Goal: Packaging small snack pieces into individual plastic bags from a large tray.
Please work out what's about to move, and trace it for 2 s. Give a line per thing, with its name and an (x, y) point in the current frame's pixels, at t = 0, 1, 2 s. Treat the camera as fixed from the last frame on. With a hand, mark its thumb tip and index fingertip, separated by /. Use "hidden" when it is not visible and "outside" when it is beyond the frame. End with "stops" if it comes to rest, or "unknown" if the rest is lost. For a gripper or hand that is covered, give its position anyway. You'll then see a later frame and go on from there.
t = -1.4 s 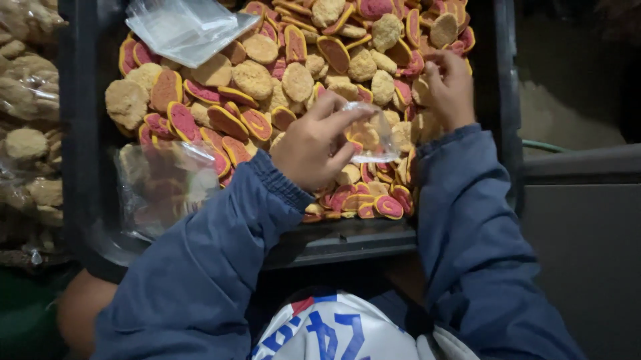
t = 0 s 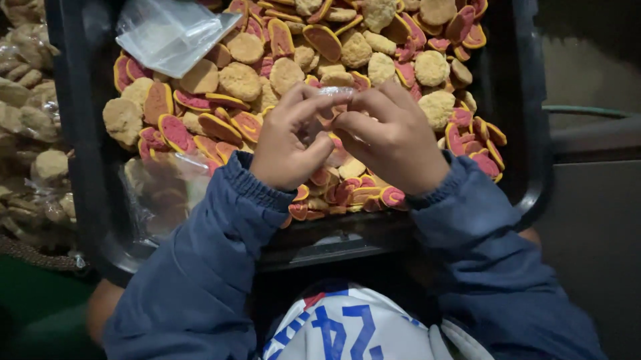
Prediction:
small clear plastic bag: (335, 122) (342, 132) (351, 128)
right hand: (333, 125)/(334, 120) (426, 37)/(422, 46) (405, 52)/(416, 27)

